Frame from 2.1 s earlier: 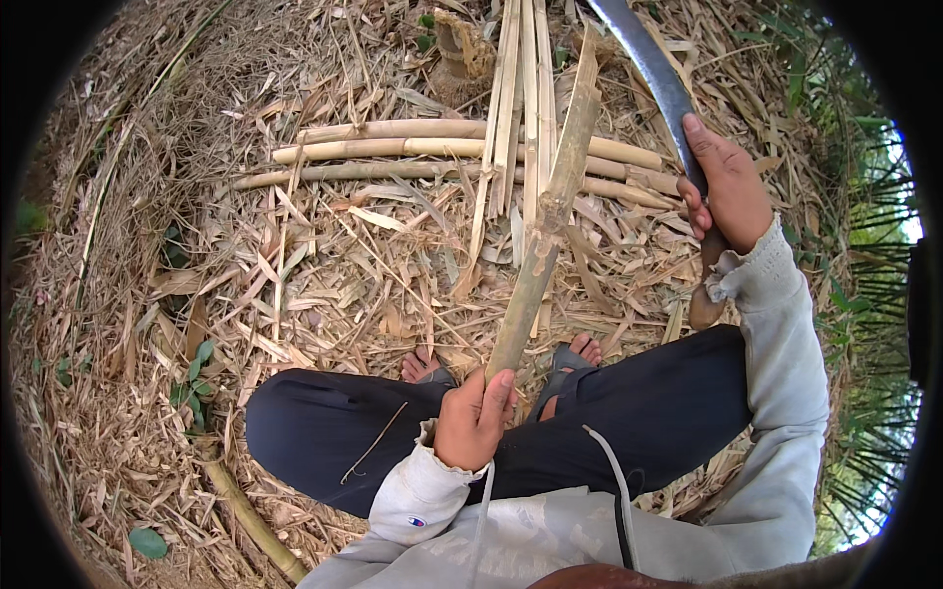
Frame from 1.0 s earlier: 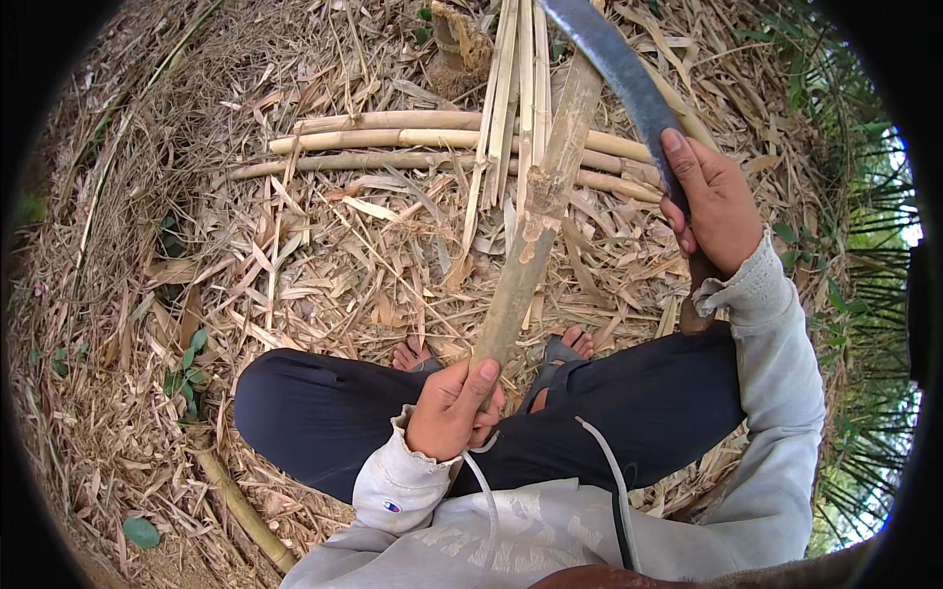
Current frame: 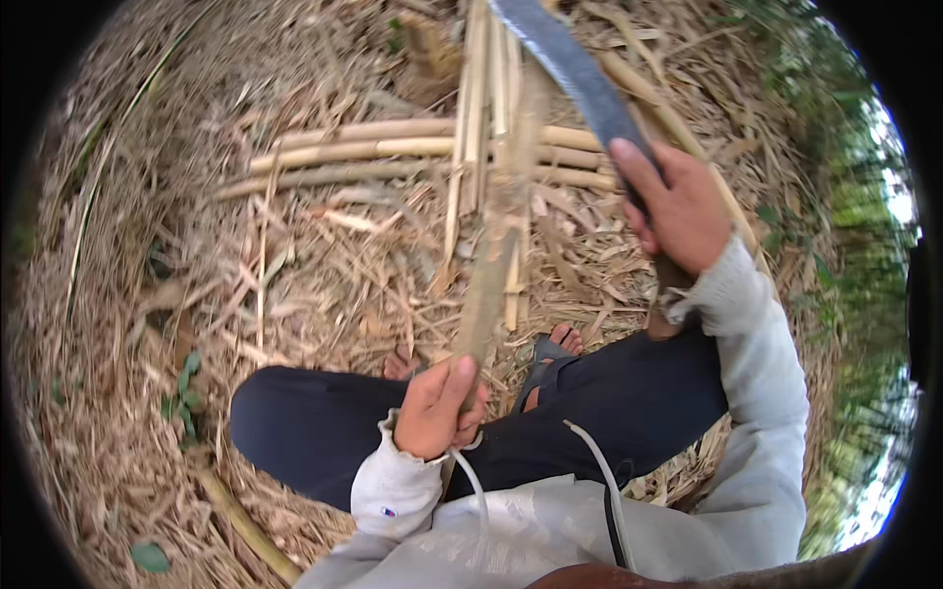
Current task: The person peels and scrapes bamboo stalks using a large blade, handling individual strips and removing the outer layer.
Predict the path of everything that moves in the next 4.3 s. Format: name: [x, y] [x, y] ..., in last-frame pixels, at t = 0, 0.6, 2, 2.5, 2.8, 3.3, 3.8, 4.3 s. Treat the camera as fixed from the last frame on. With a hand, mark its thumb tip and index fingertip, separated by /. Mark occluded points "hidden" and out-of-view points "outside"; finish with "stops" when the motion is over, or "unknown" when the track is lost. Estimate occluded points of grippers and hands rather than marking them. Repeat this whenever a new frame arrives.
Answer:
machete with wooden handle: [616, 130] [684, 133] [611, 150] [570, 120] [600, 93] [559, 116] [548, 130] [451, 196]
wide split bamboo strip: [491, 280] [261, 165] [408, 99] [360, 95] [371, 136] [425, 337] [458, 365] [432, 308]
left hand: [450, 361]/[472, 396] [243, 126]/[295, 134] [389, 48]/[390, 52] [206, 110]/[221, 98] [188, 204]/[216, 186] [303, 476]/[345, 434] [406, 408]/[409, 384] [401, 281]/[444, 318]
right hand: [604, 148]/[596, 178] [683, 126]/[666, 144] [594, 141]/[593, 159] [538, 120]/[535, 130] [568, 100]/[558, 103] [536, 132]/[539, 145] [513, 145]/[523, 150] [515, 226]/[480, 181]

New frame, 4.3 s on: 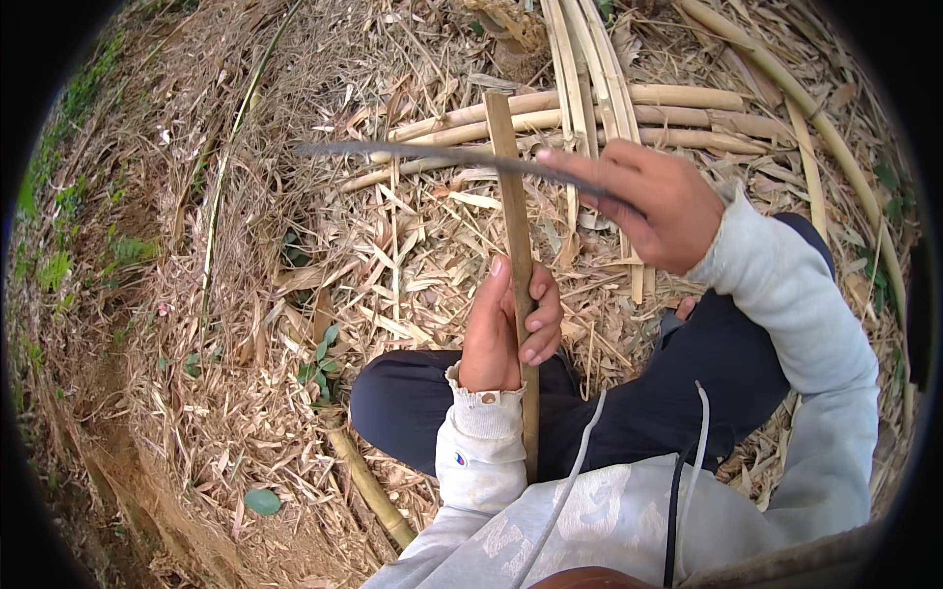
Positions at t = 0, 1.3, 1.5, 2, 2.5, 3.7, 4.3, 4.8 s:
machete with wooden handle: [530, 169] [531, 214] [531, 229] [521, 240] [519, 253] [519, 183] [520, 252] [535, 231]
wide split bamboo strip: [523, 280] [503, 257] [488, 269] [475, 271] [513, 259] [516, 259] [519, 269] [518, 269]
left hand: [492, 254]/[536, 290] [463, 237]/[523, 233] [463, 242]/[525, 223] [467, 256]/[493, 209] [508, 242]/[518, 211] [489, 249]/[544, 265] [514, 261]/[549, 274] [515, 233]/[541, 276]
right hand: [603, 195]/[555, 151] [552, 248]/[602, 202] [551, 256]/[603, 219] [550, 257]/[597, 228] [552, 278]/[598, 232] [550, 249]/[604, 190] [551, 280]/[601, 220] [551, 244]/[606, 184]

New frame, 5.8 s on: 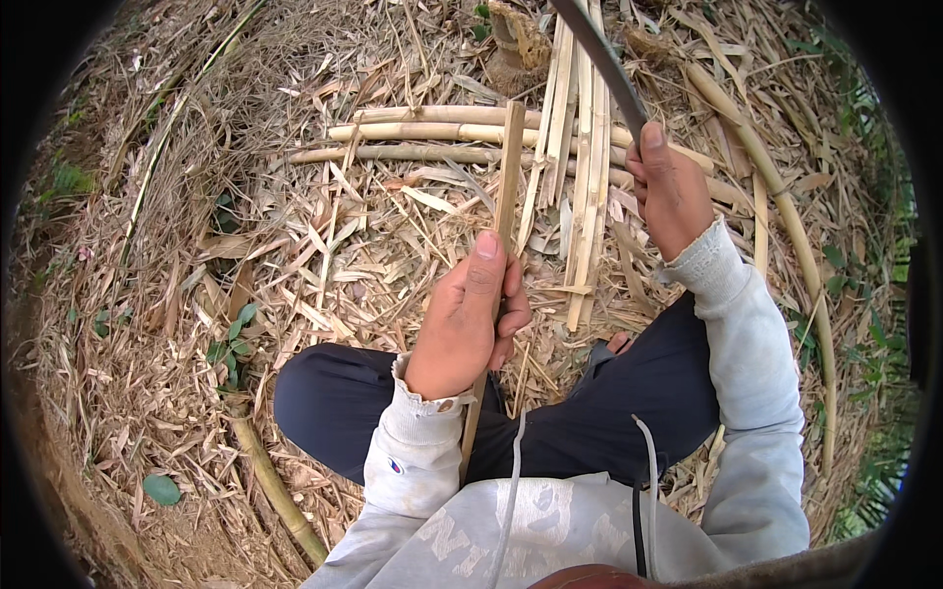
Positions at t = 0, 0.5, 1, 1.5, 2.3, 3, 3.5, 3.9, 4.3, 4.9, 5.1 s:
machete with wooden handle: [623, 91] [635, 129] [509, 242] [517, 261] [599, 152] [515, 256] [510, 297] [502, 286] [569, 145] [643, 79] [607, 128]
wide split bamboo strip: [495, 280] [539, 296] [510, 281] [506, 290] [524, 283] [508, 280] [496, 266] [497, 262] [519, 270] [512, 262] [516, 271]
left hand: [479, 227]/[506, 291] [468, 262]/[561, 327] [482, 271]/[516, 322] [482, 289]/[508, 333] [504, 292]/[526, 332] [478, 291]/[517, 331] [482, 309]/[500, 345] [473, 307]/[494, 358] [494, 310]/[508, 364] [496, 315]/[509, 357] [502, 317]/[536, 319]
right hand: [637, 132]/[630, 186] [584, 136]/[603, 186] [526, 269]/[573, 256] [526, 282]/[584, 251] [557, 175]/[564, 205] [531, 280]/[572, 266] [514, 326]/[563, 271] [519, 276]/[570, 255] [588, 156]/[618, 189] [640, 81]/[627, 143] [590, 128]/[561, 173]

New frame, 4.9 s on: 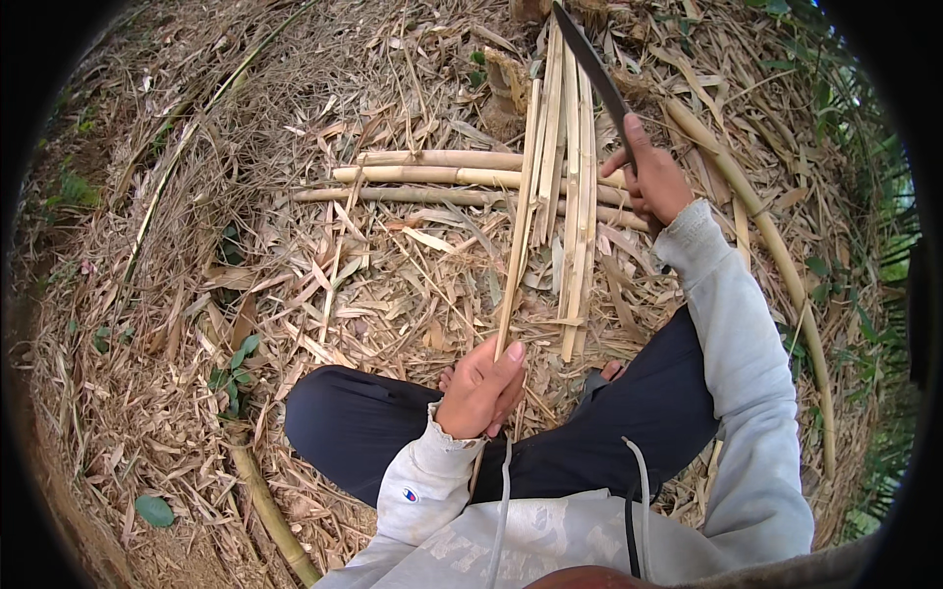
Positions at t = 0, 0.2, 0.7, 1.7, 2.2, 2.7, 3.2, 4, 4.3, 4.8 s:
machete with wooden handle: [622, 118] [591, 165] [593, 114] [580, 306] [648, 172] [660, 174] [647, 176] [600, 178] [590, 170] [550, 158]
wide split bamboo strip: [511, 287] [516, 296] [516, 268] [576, 275] [578, 280] [500, 252] [516, 209] [532, 150] [556, 139] hidden
bundle of thin bamboo strips: [567, 162] [567, 162] [567, 162] [567, 162] [567, 162] [567, 162] [567, 162] [567, 162] [639, 118] [612, 139]
left hand: [499, 334]/[512, 375] [504, 336]/[534, 341] [489, 309]/[521, 340] [550, 313]/[573, 347] [549, 318]/[571, 358] [499, 192]/[522, 219] [547, 150]/[543, 147] [563, 198]/[515, 172] [576, 199]/[527, 177] [580, 200]/[538, 183]
right hand: [619, 120]/[610, 177] [577, 165]/[552, 208] [551, 153]/[559, 167] [592, 320]/[623, 287] [651, 183]/[659, 228] [666, 161]/[635, 206] [652, 161]/[623, 197] [595, 163]/[580, 190] [572, 155]/[559, 186] [541, 137]/[532, 176]

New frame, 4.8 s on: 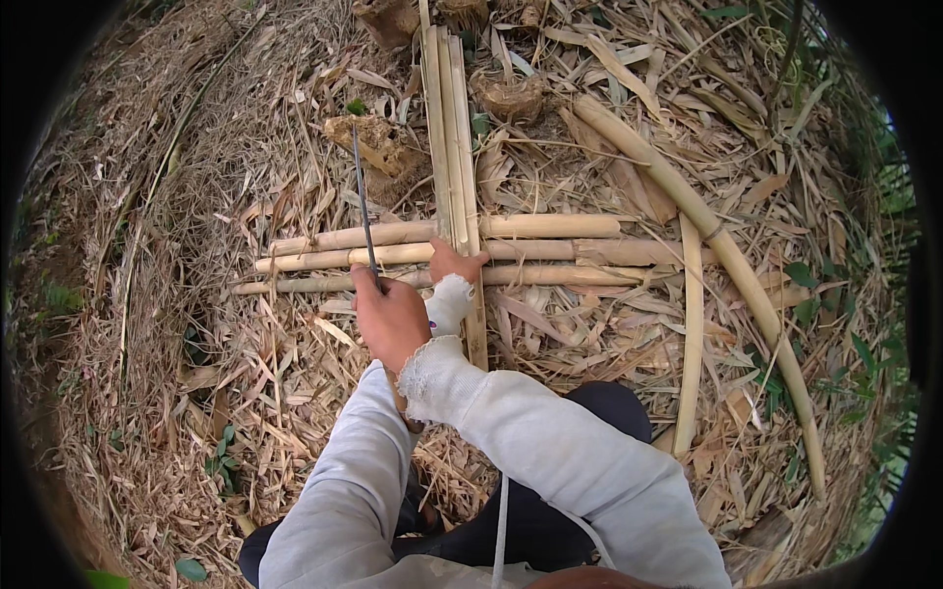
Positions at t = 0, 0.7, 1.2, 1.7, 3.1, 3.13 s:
machete with wooden handle: [377, 283] [364, 280] [393, 272] [419, 264] [786, 490] [771, 483]
bundle of thin bamboo strips: [461, 221] [411, 237] [440, 228] [464, 223] stops
left hand: [484, 256]/[437, 244] [432, 269]/[413, 254] [423, 265]/[399, 271] [272, 398]/[276, 366] [243, 394]/[236, 389] [239, 394]/[232, 388]
right hand: [356, 267]/[363, 309] [346, 264]/[345, 312] [370, 255]/[366, 289] [411, 236]/[408, 246] [777, 505]/[783, 487] [768, 492]/[771, 476]

